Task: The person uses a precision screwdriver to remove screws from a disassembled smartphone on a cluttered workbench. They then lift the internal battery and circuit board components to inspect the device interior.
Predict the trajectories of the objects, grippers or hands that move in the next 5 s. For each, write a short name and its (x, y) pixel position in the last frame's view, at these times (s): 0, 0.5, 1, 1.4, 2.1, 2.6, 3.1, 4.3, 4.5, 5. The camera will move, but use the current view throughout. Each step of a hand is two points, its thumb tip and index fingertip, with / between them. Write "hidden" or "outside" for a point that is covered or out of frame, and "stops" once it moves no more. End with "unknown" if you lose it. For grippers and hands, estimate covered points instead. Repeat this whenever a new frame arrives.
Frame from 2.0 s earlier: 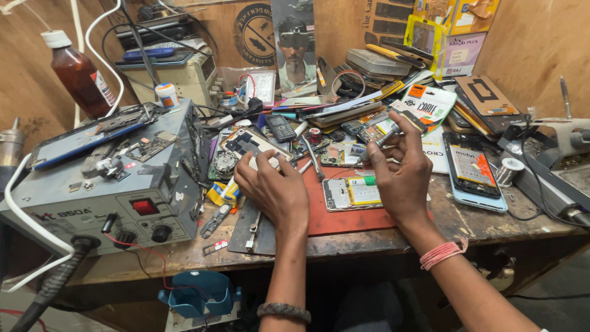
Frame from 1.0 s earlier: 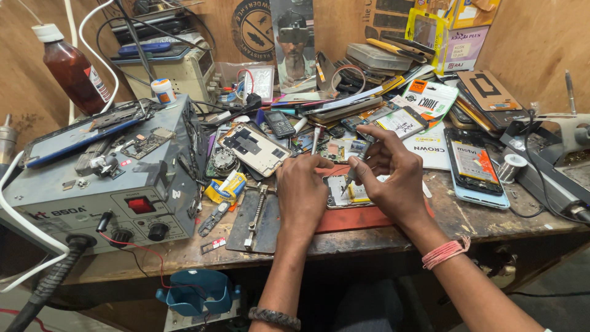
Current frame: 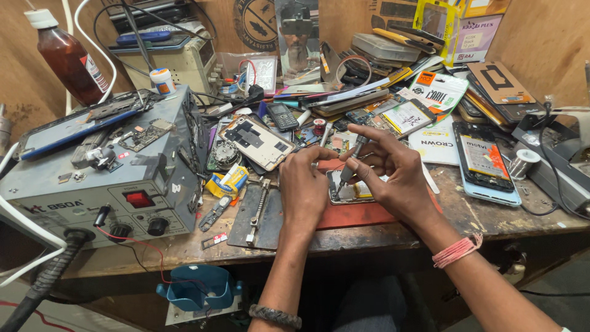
left hand: (312, 169)/(331, 153) (312, 167)/(328, 147) (306, 160)/(322, 144) (310, 162)/(325, 148) (311, 159)/(326, 146) (311, 158)/(326, 146) stops
right hand: (349, 163)/(351, 125) (347, 167)/(347, 127) (346, 167)/(347, 129) (331, 184)/(337, 143) (335, 165)/(339, 128) (334, 170)/(336, 127) (335, 170)/(336, 127) (330, 176)/(336, 132) (333, 174)/(340, 126) (337, 175)/(341, 135)

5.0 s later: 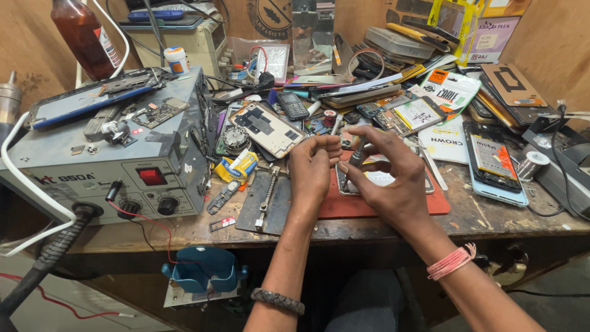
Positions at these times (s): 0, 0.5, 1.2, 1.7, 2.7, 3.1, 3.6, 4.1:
precision screwdriver: (356, 159) (355, 156) (356, 154) (355, 156) (379, 145) (383, 149) (376, 151) (376, 148)
left hand: (322, 149)/(336, 140) (320, 149)/(336, 139) (324, 148)/(337, 139) (318, 142)/(334, 132) (307, 129)/(337, 134) (311, 130)/(340, 136) (325, 156)/(330, 152) (344, 193)/(342, 186)
right hand: (345, 167)/(352, 127) (346, 169)/(349, 125) (349, 167)/(352, 123) (342, 167)/(350, 125) (364, 156)/(393, 104) (372, 150)/(404, 103) (368, 150)/(394, 112) (365, 151)/(390, 110)

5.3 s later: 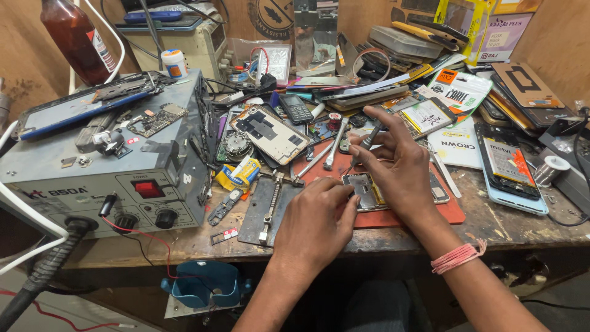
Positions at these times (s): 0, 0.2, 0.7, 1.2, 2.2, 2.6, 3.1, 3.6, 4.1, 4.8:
left hand: (355, 200)/(351, 192) (361, 206)/(352, 192) (362, 203)/(352, 188) (360, 205)/(351, 190) (361, 204)/(351, 187) (361, 205)/(351, 190) (360, 203)/(351, 187) (358, 203)/(350, 188) (340, 183)/(329, 163) (344, 191)/(342, 183)
right hand: (351, 149)/(367, 108) (342, 155)/(357, 115) (346, 147)/(353, 105) (348, 151)/(348, 108) (351, 149)/(359, 102) (344, 155)/(359, 106) (347, 156)/(359, 109) (347, 155)/(360, 111) (351, 154)/(361, 114) (353, 143)/(365, 112)

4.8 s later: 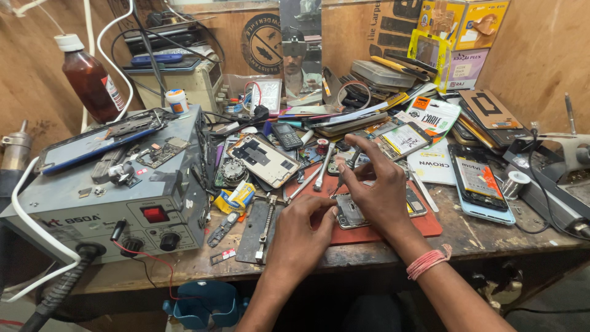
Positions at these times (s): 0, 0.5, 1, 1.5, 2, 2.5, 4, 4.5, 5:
left hand: (334, 210)/(333, 203) (334, 212)/(333, 206) (334, 211)/(333, 206) (333, 212)/(332, 206) (333, 211)/(332, 206) (335, 212)/(332, 214) (328, 213)/(313, 172) (324, 215)/(316, 173) (324, 215)/(318, 180)
right hand: (340, 165)/(349, 138) (341, 166)/(350, 138) (337, 166)/(349, 139) (338, 165)/(350, 138) (342, 171)/(350, 138) (348, 169)/(348, 134) (340, 174)/(347, 139) (357, 161)/(367, 131) (348, 167)/(356, 136)

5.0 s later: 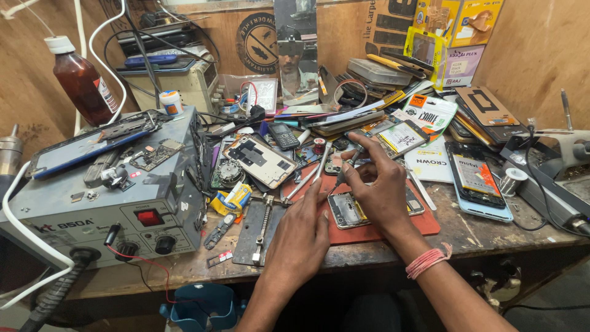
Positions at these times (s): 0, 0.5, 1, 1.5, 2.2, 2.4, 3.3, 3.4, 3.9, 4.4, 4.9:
precision screwdriver: (345, 170) (343, 170) (339, 172) (352, 161) (378, 154) (379, 154) (383, 154) (379, 155) (363, 160) (360, 164) (354, 166)
left hand: (322, 215)/(315, 180) (323, 215)/(314, 179) (317, 201)/(313, 196) (271, 164)/(270, 156) (328, 190)/(326, 164) (325, 201)/(328, 175) (355, 229)/(331, 188) (355, 227)/(331, 189) (354, 225)/(330, 193) stops
right hand: (345, 166)/(352, 135) (347, 164)/(355, 131) (343, 169)/(346, 134) (355, 157)/(366, 128) (380, 146)/(401, 125) (376, 143)/(400, 125) (383, 145)/(409, 118) (374, 148)/(403, 120) (354, 157)/(373, 129) (351, 157)/(368, 130) (336, 163)/(356, 137)

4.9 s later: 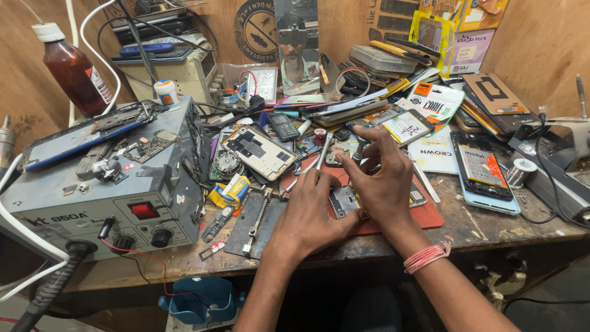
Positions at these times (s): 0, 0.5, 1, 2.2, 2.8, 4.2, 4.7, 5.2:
right hand: (337, 154)/(358, 128) (352, 152)/(353, 122) (353, 157)/(356, 122) (354, 155)/(360, 121) (353, 155)/(356, 119) (352, 155)/(364, 123) (367, 157)/(365, 120) (352, 158)/(361, 123)

